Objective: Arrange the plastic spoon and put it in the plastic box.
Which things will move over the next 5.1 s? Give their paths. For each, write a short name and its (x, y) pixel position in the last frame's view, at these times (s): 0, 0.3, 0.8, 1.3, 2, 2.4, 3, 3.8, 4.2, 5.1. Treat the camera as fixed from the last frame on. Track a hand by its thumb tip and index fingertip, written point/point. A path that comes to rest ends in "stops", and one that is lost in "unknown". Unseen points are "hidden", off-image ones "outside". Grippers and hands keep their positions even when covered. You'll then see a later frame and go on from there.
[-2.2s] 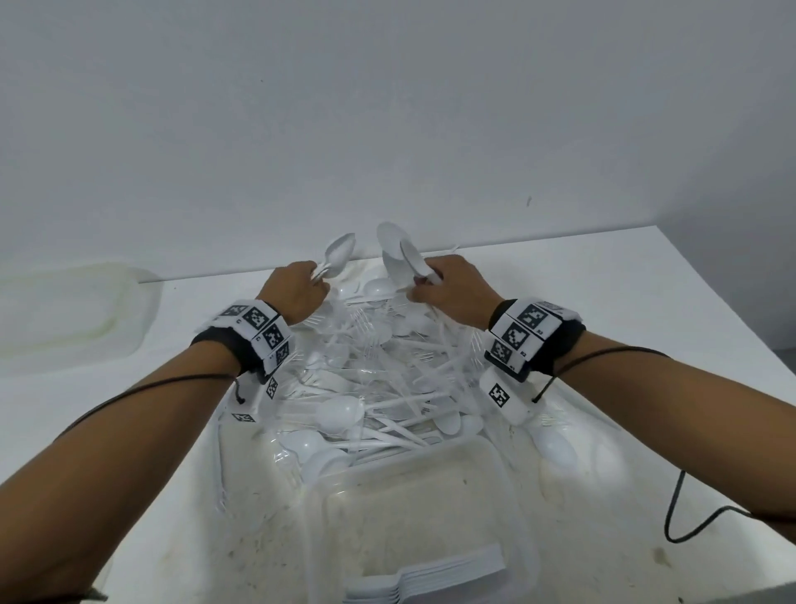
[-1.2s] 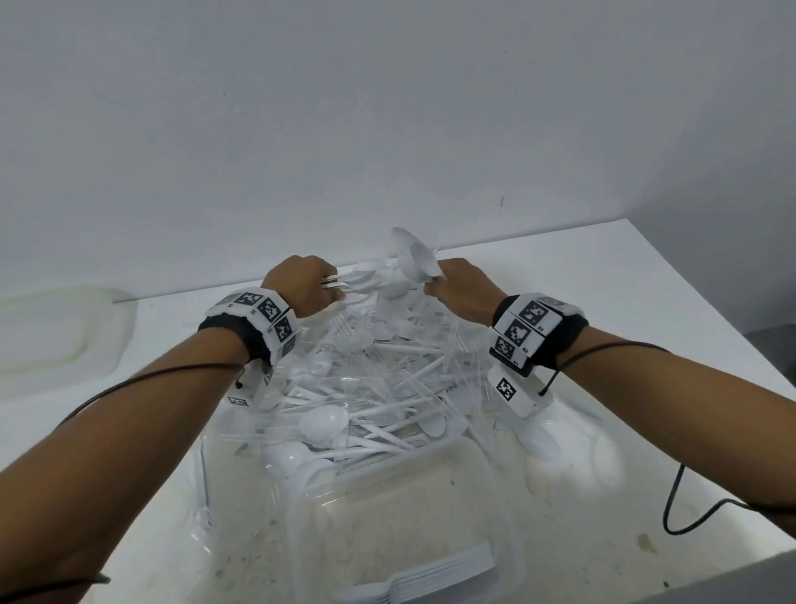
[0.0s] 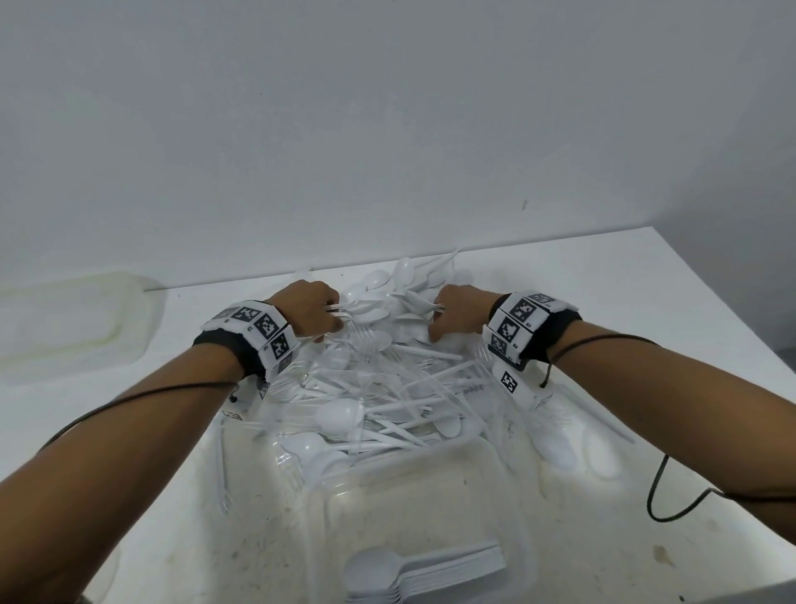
bunch of white plastic spoons: (418, 303) (417, 300) (421, 252) (435, 250) (461, 253) (467, 276) (400, 338) (393, 379) (384, 395) (394, 400)
small bunch of white plastic spoons: (357, 308) (356, 308) (330, 270) (349, 255) (392, 288) (344, 308) (378, 323) hidden hidden hidden
left hand: (335, 323)/(328, 325) (337, 321)/(326, 325) (319, 292)/(315, 309) (346, 281)/(341, 297) (398, 318)/(382, 330) (357, 328)/(353, 355) (382, 369)/(390, 359) (366, 331)/(373, 351) (372, 335)/(386, 359) (327, 362)/(353, 338)
right hand: (428, 334)/(442, 321) (434, 328)/(445, 320) (426, 286)/(428, 291) (429, 273)/(425, 276) (421, 260)/(427, 267) (441, 292)/(438, 294) (378, 339)/(370, 348) (374, 401)/(366, 386) (358, 413)/(350, 398) (363, 402)/(352, 418)

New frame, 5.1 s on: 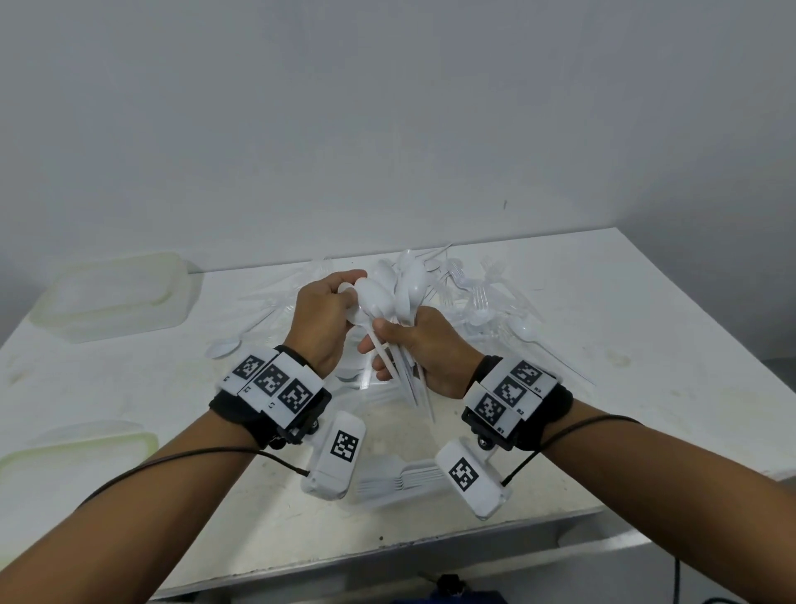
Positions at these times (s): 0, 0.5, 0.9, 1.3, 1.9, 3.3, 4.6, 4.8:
bunch of white plastic spoons: (398, 324) (393, 303) (391, 288) (390, 290) (384, 295) (377, 307) (381, 306) (386, 328)
left hand: (347, 296)/(367, 280) (371, 290)/(379, 286) (380, 262)/(379, 278) (357, 290)/(369, 268) (356, 256)/(365, 265) (348, 263)/(355, 259) (360, 273)/(368, 258) (378, 293)/(375, 287)
right hand: (375, 320)/(366, 333) (369, 311)/(366, 314) (375, 299)/(369, 300) (380, 292)/(368, 303) (375, 316)/(378, 329) (388, 301)/(403, 320) (370, 323)/(376, 329) (385, 353)/(398, 364)

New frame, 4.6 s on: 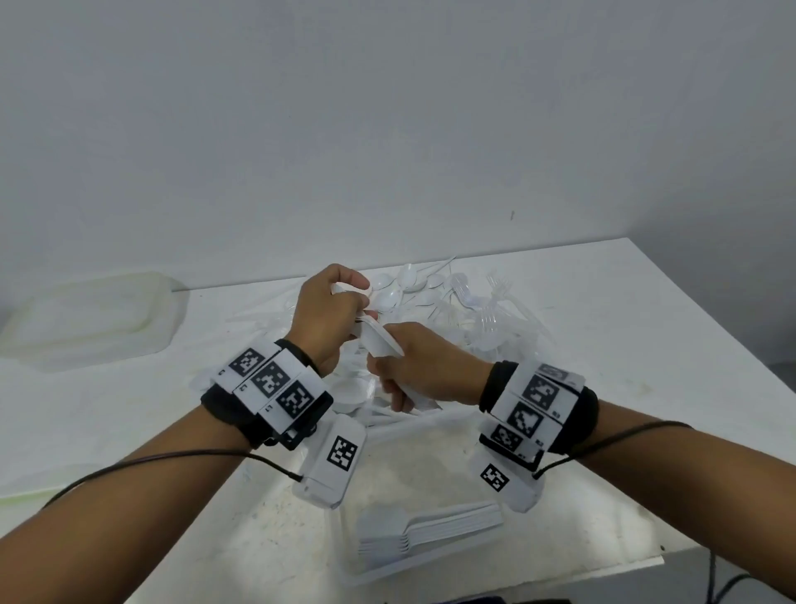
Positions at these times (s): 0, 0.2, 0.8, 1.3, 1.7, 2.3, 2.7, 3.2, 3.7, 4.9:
bunch of white plastic spoons: (383, 344) (390, 373) (414, 462) (422, 493) (428, 506) (431, 509) (432, 511) (434, 511) (428, 505) (428, 505)
left hand: (359, 302)/(368, 286) (380, 328)/(376, 320) (385, 485)/(397, 450) (405, 512)/(415, 470) (397, 515)/(407, 497) (403, 502)/(415, 489) (401, 496)/(413, 493) (407, 493)/(418, 489) (320, 447)/(368, 441) (274, 410)/(302, 408)
right hand: (370, 360)/(377, 367) (389, 397)/(403, 410) (422, 478)/(433, 483) (442, 480)/(432, 465) (450, 484)/(449, 482) (446, 474)/(437, 478) (450, 477)/(459, 489) (440, 462)/(442, 469) (550, 374)/(563, 360) (533, 341)/(547, 351)

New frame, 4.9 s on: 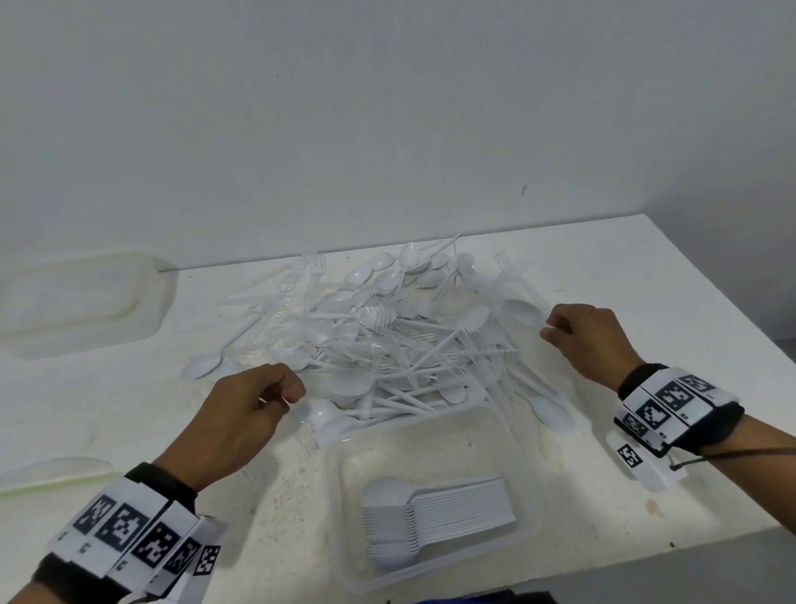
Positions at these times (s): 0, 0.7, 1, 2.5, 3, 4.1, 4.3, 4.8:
bunch of white plastic spoons: (532, 320) (516, 328) (505, 342) (564, 306) (552, 295) (512, 264) (500, 255) (448, 296)
small bunch of white plastic spoons: hidden hidden hidden (348, 407) (353, 370) (299, 285) (294, 276) (313, 283)
left hand: (269, 405)/(299, 404) (294, 380)/(318, 379) (359, 377)/(352, 361) (339, 455)/(341, 398) (331, 385)/(338, 358) (285, 276)/(296, 267) (292, 265)/(302, 259) (327, 276)/(332, 269)
right hand: (544, 328)/(558, 340) (521, 349)/(540, 357) (497, 378)/(525, 374) (567, 331)/(565, 334) (550, 317)/(545, 318) (502, 292)/(518, 289) (492, 284)/(502, 284) (441, 319)/(469, 317)

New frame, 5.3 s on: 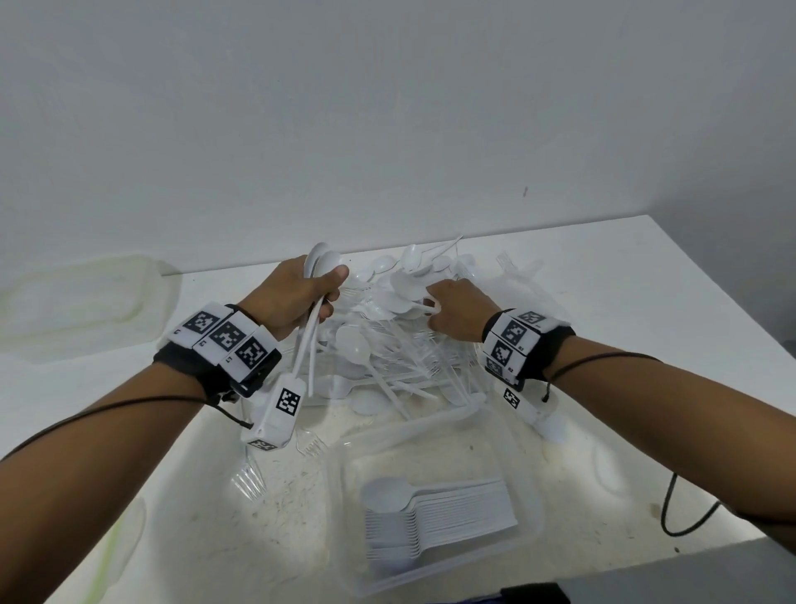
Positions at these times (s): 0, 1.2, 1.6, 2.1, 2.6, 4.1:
bunch of white plastic spoons: (412, 296) (395, 288) (404, 289) (397, 261) (420, 204) (393, 280)
small bunch of white plastic spoons: (316, 294) (333, 274) (357, 292) (298, 254) (364, 288) (373, 280)
left hand: (349, 268)/(341, 275) (336, 299)/(333, 286) (351, 315)/(348, 305) (308, 284)/(306, 274) (357, 303)/(357, 288) (394, 273)/(405, 290)
right hand: (431, 320)/(435, 316) (420, 317)/(426, 318) (425, 320)/(427, 320) (405, 307)/(414, 297) (407, 245)/(417, 233) (366, 304)/(372, 299)

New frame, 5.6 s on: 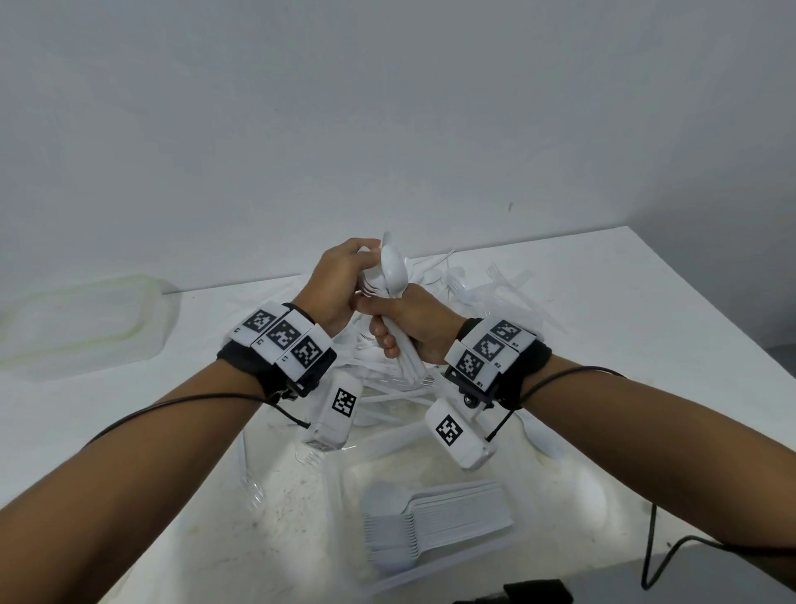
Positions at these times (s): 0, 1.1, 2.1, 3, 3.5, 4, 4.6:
bunch of white plastic spoons: (389, 305) (394, 333) (391, 329) (397, 333) (390, 338) (413, 414) (415, 444)
left hand: (383, 253)/(389, 251) (377, 279)/(388, 266) (358, 270)/(368, 263) (383, 259)/(382, 263) (360, 302)/(378, 298) (401, 451)/(405, 398) (380, 468)/(381, 452)
right hand: (354, 305)/(363, 308) (362, 342)/(374, 344) (373, 293)/(361, 327) (376, 292)/(359, 333) (366, 355)/(380, 353) (394, 434)/(434, 440) (412, 470)/(410, 447)

